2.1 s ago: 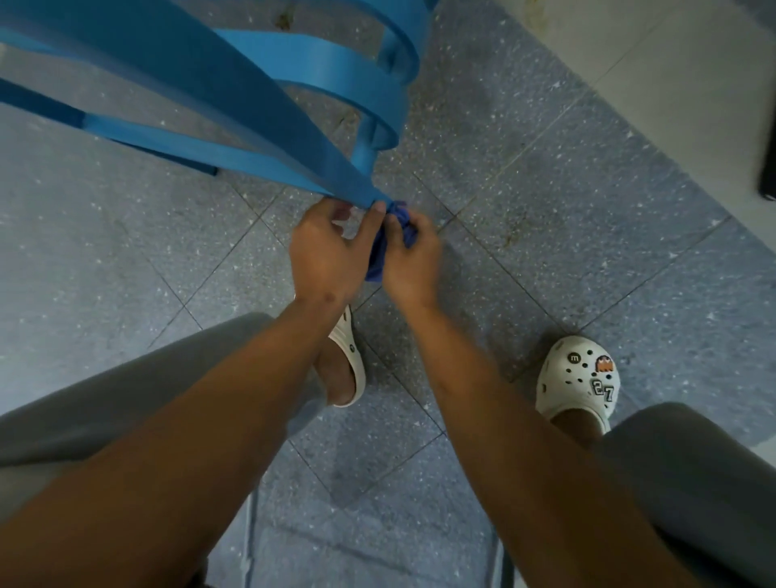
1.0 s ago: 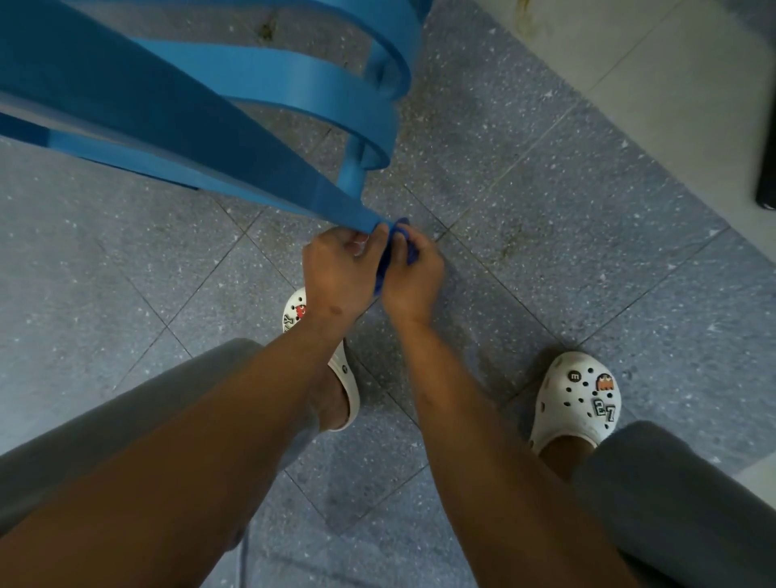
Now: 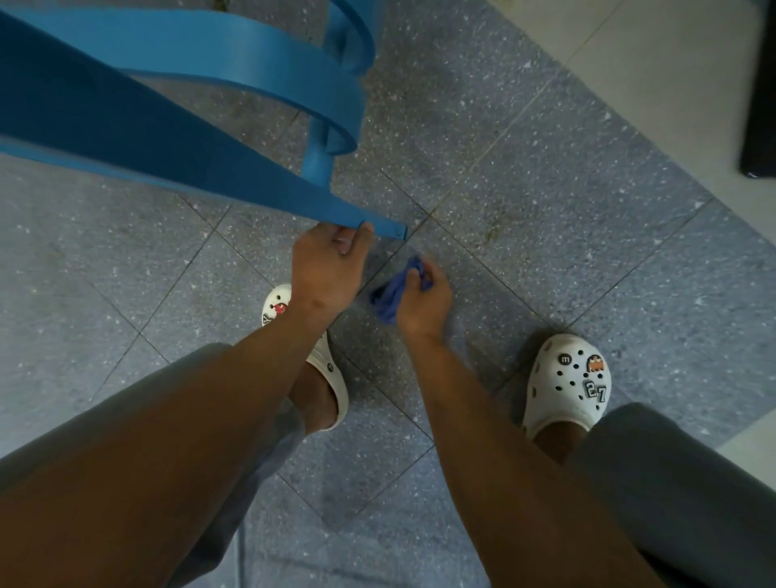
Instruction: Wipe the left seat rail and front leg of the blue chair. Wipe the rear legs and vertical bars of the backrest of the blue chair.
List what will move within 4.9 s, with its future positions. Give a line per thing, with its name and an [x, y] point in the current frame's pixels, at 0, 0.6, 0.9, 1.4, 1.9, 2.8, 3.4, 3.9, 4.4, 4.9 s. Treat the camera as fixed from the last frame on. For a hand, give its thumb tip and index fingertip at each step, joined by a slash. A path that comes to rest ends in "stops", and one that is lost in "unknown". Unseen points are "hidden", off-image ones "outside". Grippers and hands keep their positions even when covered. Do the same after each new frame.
blue-purple cleaning cloth: [395, 291] [394, 262] [388, 254] [439, 225] [392, 245] [352, 223] [330, 244] [276, 229] outside [200, 216]
blue slatted armchair: [194, 97] [209, 99] [204, 96] [204, 97] [202, 99] [138, 42] outside outside hidden hidden
left hand: [363, 222]/[354, 241] [375, 222]/[368, 230] [375, 222]/[369, 236] [372, 229]/[364, 251] [372, 224]/[367, 239] [335, 222]/[338, 245] [305, 208]/[298, 253] [170, 177]/[185, 191] unknown
right hand: [413, 273]/[413, 268] [405, 238]/[404, 235] [396, 239]/[389, 238] [463, 204]/[454, 200] [408, 225]/[400, 233] [357, 207]/[343, 195] [334, 211]/[328, 200] [296, 187]/[283, 171] outside [181, 189]/[209, 104]

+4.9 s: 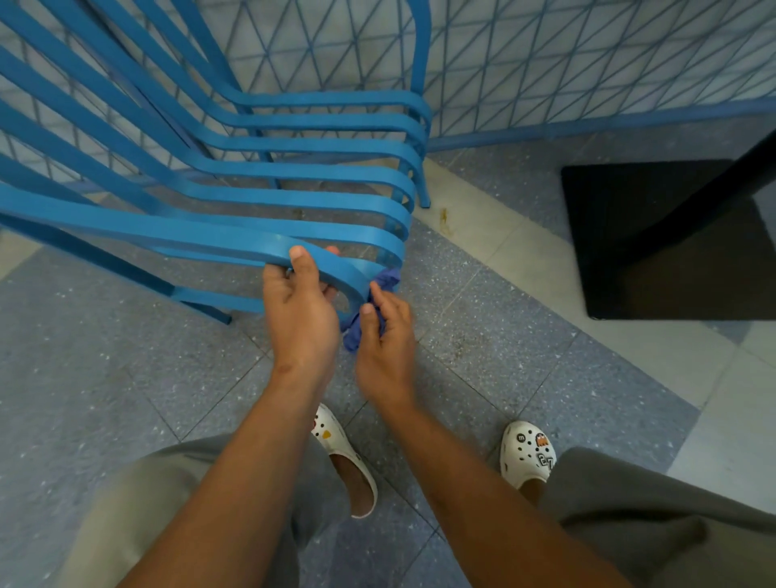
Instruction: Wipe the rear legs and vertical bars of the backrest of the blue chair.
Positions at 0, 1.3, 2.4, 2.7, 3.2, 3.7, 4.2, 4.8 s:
blue-purple cleaning cloth: [367, 313] [422, 278] [426, 235] [434, 231] [441, 208] [436, 237] [418, 252] [408, 260]
blue slatted armchair: [230, 164] [328, 223] [328, 223] [328, 223] [328, 223] [284, 206] [282, 241] [287, 246]
left hand: [294, 249]/[310, 242] [360, 231]/[350, 206] [424, 235]/[421, 226] [434, 238]/[432, 220] [400, 163]/[385, 114] [383, 185]/[379, 160] [378, 197]/[377, 178] [377, 196]/[377, 179]
right hand: [369, 304]/[373, 284] [427, 276]/[426, 265] [428, 227]/[426, 217] [436, 224]/[435, 210] [438, 199]/[437, 187] [432, 232]/[436, 217] [415, 253]/[419, 250] [406, 259]/[414, 256]

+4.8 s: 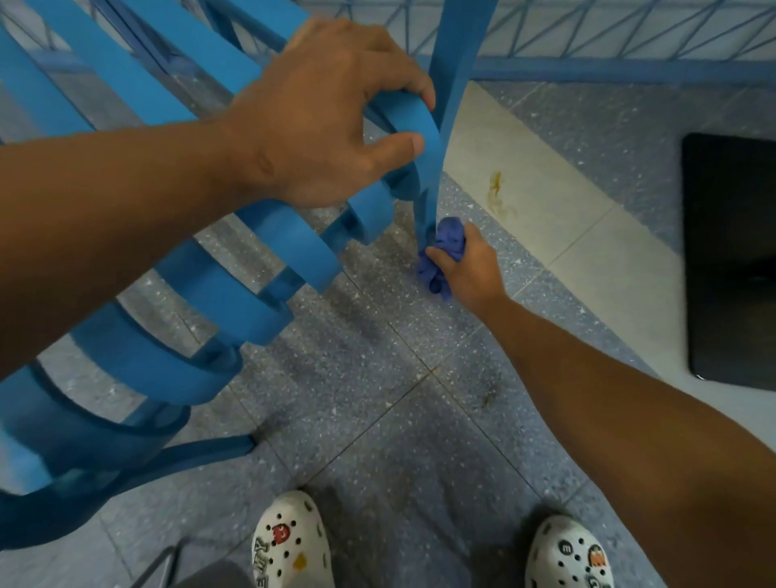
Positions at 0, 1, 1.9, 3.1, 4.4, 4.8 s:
blue-purple cleaning cloth: [441, 253] [435, 217] [481, 269] [433, 243] [415, 217] [426, 261]
blue slatted armchair: [200, 218] [210, 218] [183, 234] [183, 234] [285, 228] [286, 236]
left hand: [424, 128]/[426, 88] [425, 125]/[425, 85] [441, 226]/[460, 158] [414, 263]/[427, 246] [411, 213]/[411, 211] [414, 248]/[425, 248]
right hand: [438, 251]/[452, 248] [421, 209]/[441, 202] [481, 262]/[489, 261] [419, 245]/[426, 245] [422, 194]/[428, 184] [420, 196]/[433, 186]

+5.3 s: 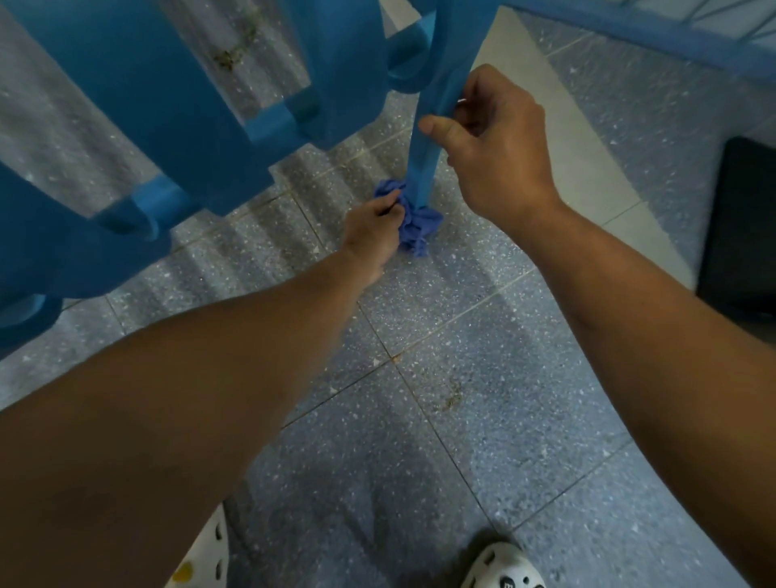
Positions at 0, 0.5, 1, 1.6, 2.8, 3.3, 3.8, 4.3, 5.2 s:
blue-purple cleaning cloth: [412, 218] [420, 175] [426, 177] [545, 162] hidden hidden hidden hidden hidden
blue slatted armchair: [200, 115] [195, 101] [116, 39] [116, 39] outside outside hidden hidden hidden
left hand: [402, 212]/[407, 201] [402, 170]/[404, 158] [413, 158]/[410, 144] [552, 258]/[508, 76] outside unknown
right hand: [427, 119]/[444, 112] [444, 120]/[444, 115] [437, 143]/[419, 116] [564, 127]/[557, 101] unknown

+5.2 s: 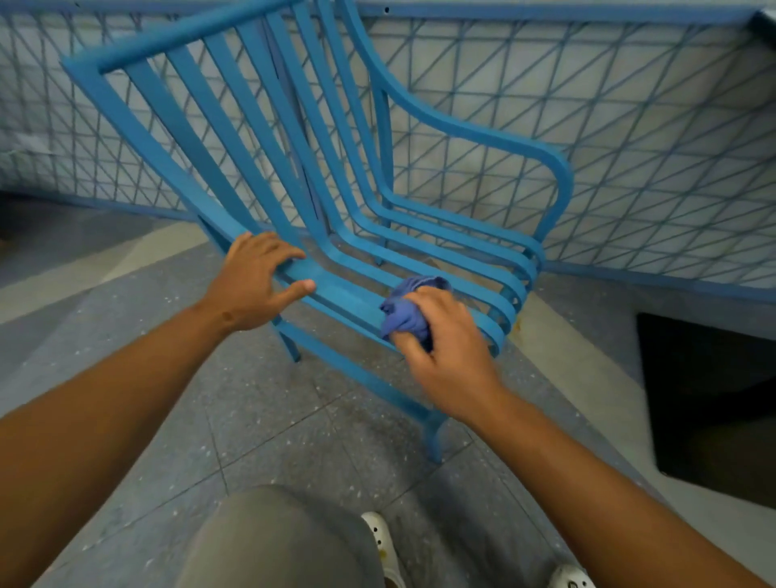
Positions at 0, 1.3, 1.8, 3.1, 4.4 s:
blue-purple cleaning cloth: [410, 310] [402, 274] [405, 288] [518, 349] [505, 323]
blue slatted armchair: [352, 236] [421, 228] [417, 231] [511, 243] [522, 244]
left hand: [311, 281]/[301, 263] [313, 254]/[297, 246] [297, 227]/[302, 217] [368, 203]/[378, 217] [448, 177]/[433, 144]
right hand: [395, 329]/[394, 321] [397, 313]/[396, 264] [413, 302]/[395, 268] [509, 370]/[515, 346] [501, 307]/[509, 276]

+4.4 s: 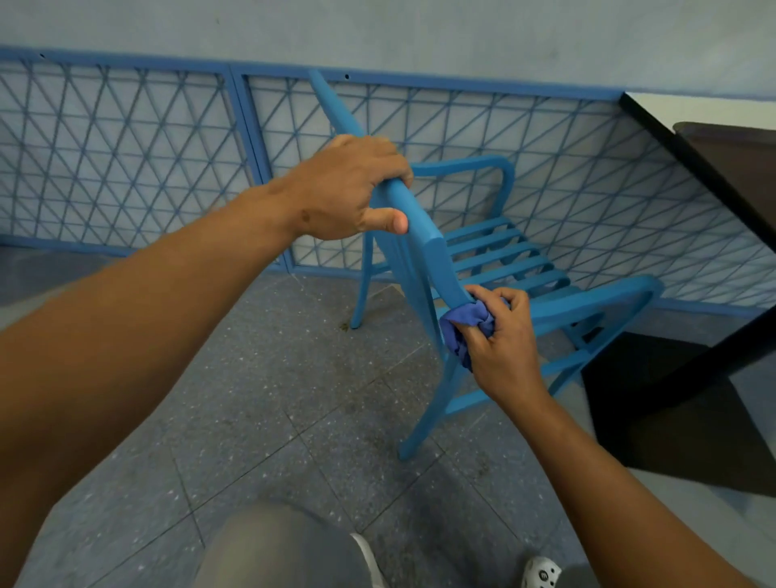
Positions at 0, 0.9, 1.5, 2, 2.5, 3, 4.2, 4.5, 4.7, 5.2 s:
blue-purple cleaning cloth: [466, 329] [438, 264] [474, 299] [634, 278] [421, 330] [353, 381] [337, 327] [333, 327] [330, 335] [326, 340]
blue slatted armchair: [473, 267] [444, 276] [442, 280] [446, 274] [425, 265] [425, 265] [405, 286] stops
left hand: [419, 219]/[403, 193] [386, 194]/[379, 163] [395, 194]/[372, 177] [389, 191]/[399, 165] [314, 250]/[310, 227] [339, 372]/[347, 356] [317, 299]/[323, 309] [317, 298]/[320, 313] stops
right hand: [462, 316]/[466, 291] [423, 251]/[434, 254] [445, 261]/[482, 276] [584, 276]/[580, 238] [398, 327]/[397, 296] [350, 348]/[361, 362] [342, 320]/[338, 317] [342, 320]/[339, 322] [337, 329]/[333, 329] [335, 332]/[330, 330]

